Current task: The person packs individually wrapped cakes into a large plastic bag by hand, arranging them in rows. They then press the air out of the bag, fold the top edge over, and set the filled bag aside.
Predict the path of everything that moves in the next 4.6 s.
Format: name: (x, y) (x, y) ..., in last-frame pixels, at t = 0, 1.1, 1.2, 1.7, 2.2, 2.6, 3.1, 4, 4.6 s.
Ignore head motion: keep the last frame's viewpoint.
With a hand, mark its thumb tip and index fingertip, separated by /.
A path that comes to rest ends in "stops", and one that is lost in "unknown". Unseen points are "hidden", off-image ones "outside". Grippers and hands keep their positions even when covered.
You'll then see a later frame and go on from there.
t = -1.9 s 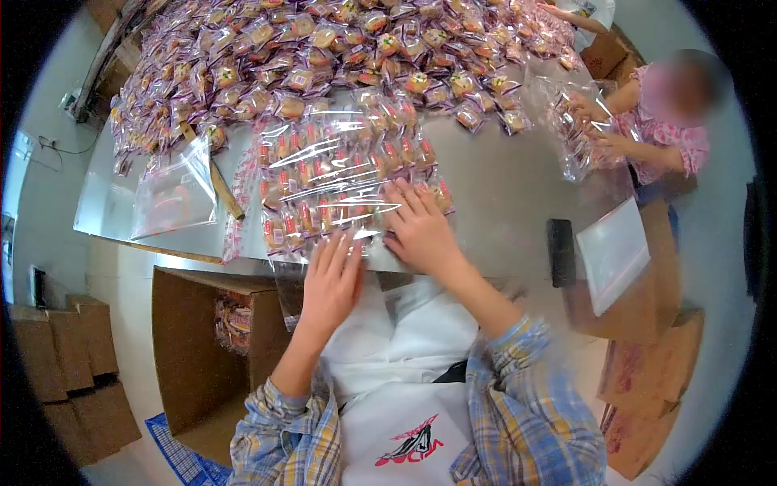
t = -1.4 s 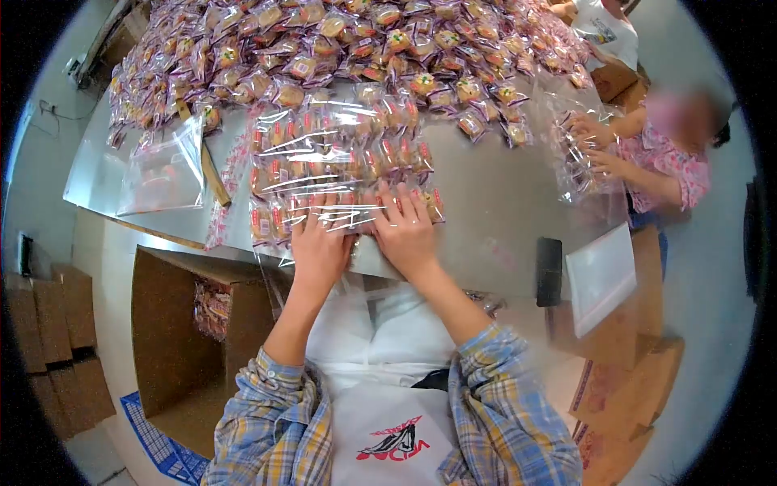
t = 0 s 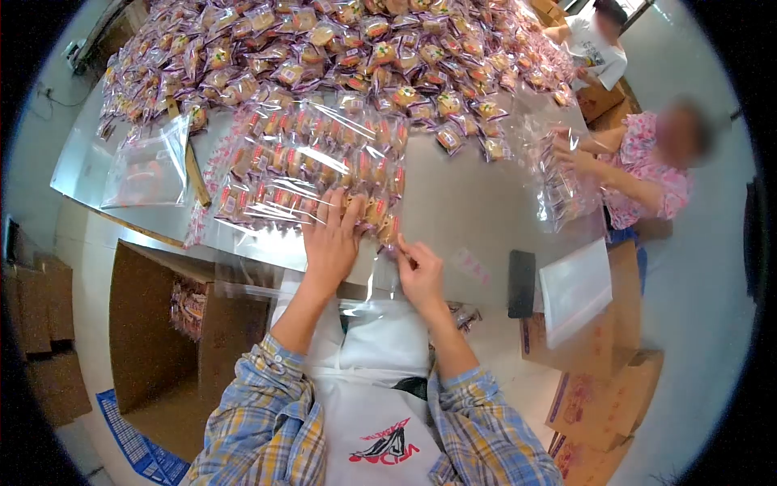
large clear plastic bag filled with rows of wrapped cakes: (313, 173) (346, 180) (346, 179) (342, 172) (339, 164) stops
left hand: (363, 225)/(356, 195) (367, 244)/(368, 212) (363, 244)/(365, 216) (353, 230)/(356, 202) (351, 213)/(347, 186) (353, 283)/(356, 270) (338, 257)/(329, 250) (340, 251)/(332, 255) (344, 236)/(331, 248)
right hand: (399, 251)/(398, 233) (425, 253)/(430, 240) (396, 262)/(394, 240) (384, 227)/(383, 196) (375, 215)/(382, 187) (372, 276)/(370, 253) (339, 249)/(347, 247) (321, 231)/(320, 200) (310, 174)/(314, 158)

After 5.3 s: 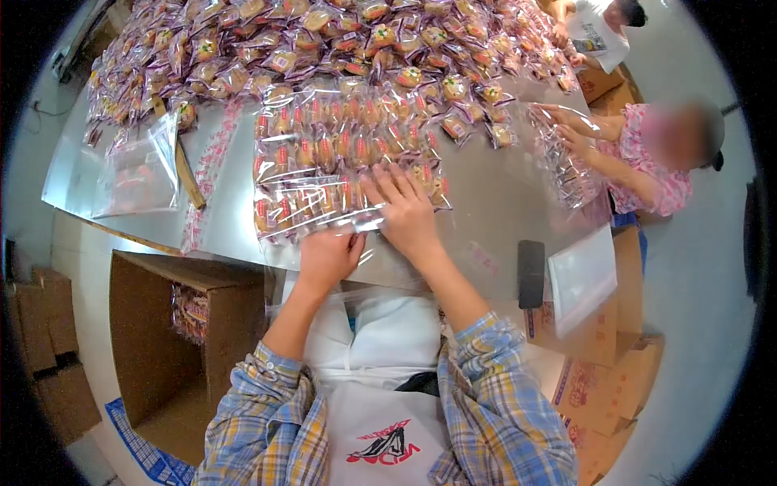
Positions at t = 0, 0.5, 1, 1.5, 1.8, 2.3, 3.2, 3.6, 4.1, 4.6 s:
large clear plastic bag filled with rows of wrapped cakes: (348, 160) (346, 162) (345, 164) (353, 162) (348, 166) (348, 167) (348, 170) (343, 167) (348, 169) (352, 183)
thin translucent adhesive backing strip: hidden hidden hidden hidden hidden (373, 292) (379, 318) hidden hidden hidden
left hand: (366, 235)/(353, 237) (361, 239)/(353, 239) (367, 219)/(369, 191) (361, 211)/(366, 187) (382, 272)/(387, 261) (386, 235)/(384, 231) (389, 234)/(389, 228) (375, 278)/(376, 259) (273, 299)/(270, 291) (269, 334)/(270, 334)
right hand: (375, 204)/(366, 174) (371, 202)/(366, 172) (390, 212)/(390, 178) (389, 228)/(394, 199) (398, 289)/(401, 271) (407, 293)/(408, 288) (414, 337)/(416, 336) (508, 414)/(510, 409) (453, 304)/(458, 286) (468, 305)/(462, 298)

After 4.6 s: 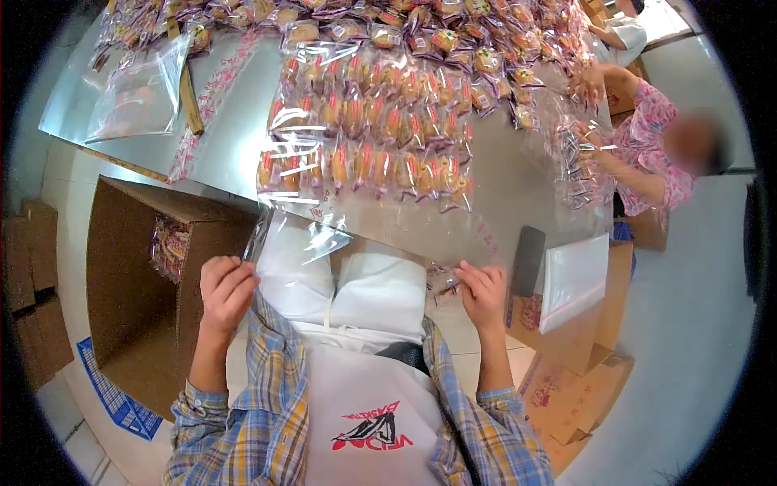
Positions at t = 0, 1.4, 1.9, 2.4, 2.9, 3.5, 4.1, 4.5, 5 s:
large clear plastic bag filled with rows of wrapped cakes: (368, 128) (378, 150) (382, 152) (381, 153) (381, 153) (378, 152) (380, 146) (378, 133) (374, 125)
left hand: (250, 278)/(252, 278) (271, 308)/(287, 299) (262, 296)/(270, 290) (271, 301)/(271, 299) (268, 302)/(272, 300) (279, 296)/(284, 286) (255, 202)/(249, 197) (263, 170)/(259, 174) (237, 176)/(236, 179)
right hand: (462, 280)/(459, 270) (290, 231)/(276, 220) (428, 256)/(428, 241) (426, 258)/(433, 234) (445, 258)/(454, 228) (480, 296)/(468, 277) (489, 248)/(494, 243) (489, 178)/(482, 183) (491, 198)/(490, 202)

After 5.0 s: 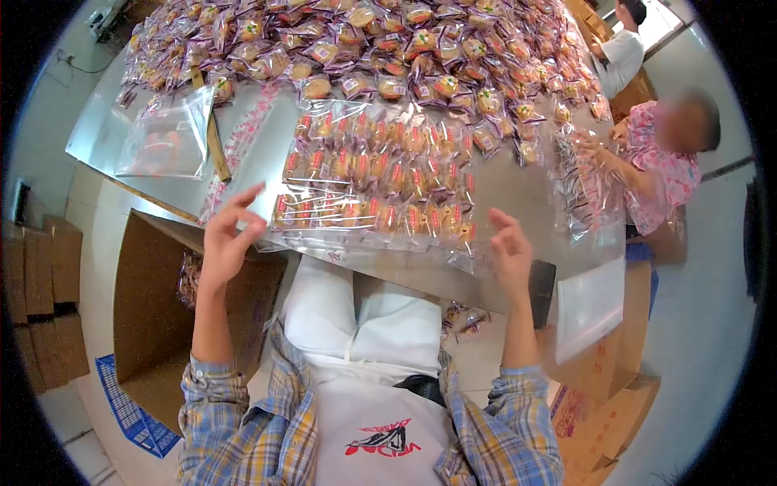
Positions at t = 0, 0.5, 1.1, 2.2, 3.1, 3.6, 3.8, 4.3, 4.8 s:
left hand: (261, 222)/(260, 225) (276, 163)/(274, 172) (271, 171)/(272, 186) (284, 181)/(274, 180) (288, 175)/(280, 189) (366, 183)/(285, 146) (355, 176)/(284, 148) (318, 160)/(298, 167) (264, 154)/(249, 148)
right hand: (492, 237)/(492, 241) (489, 202)/(485, 214) (476, 200)/(476, 212) (458, 203)/(473, 213) (410, 191)/(475, 189) (390, 189)/(475, 183) (402, 189)/(477, 181) (437, 187)/(466, 176) (462, 203)/(499, 189)

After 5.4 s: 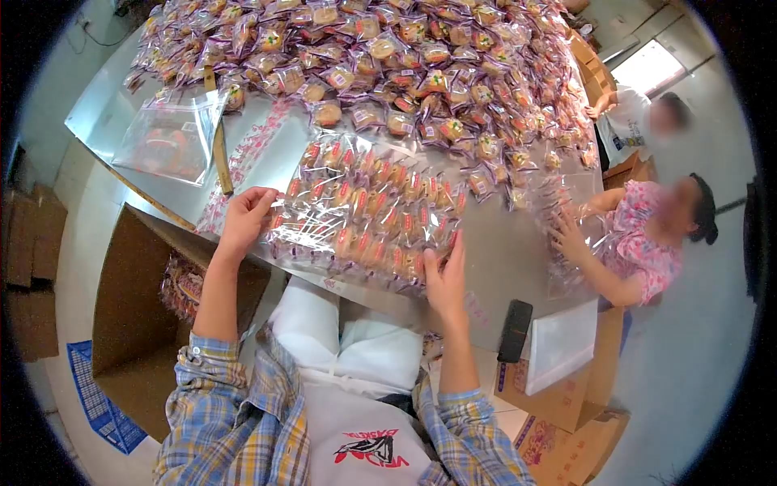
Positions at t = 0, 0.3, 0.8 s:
right hand: (428, 250)/(461, 232) (448, 249)/(456, 244) (469, 250)/(463, 252)

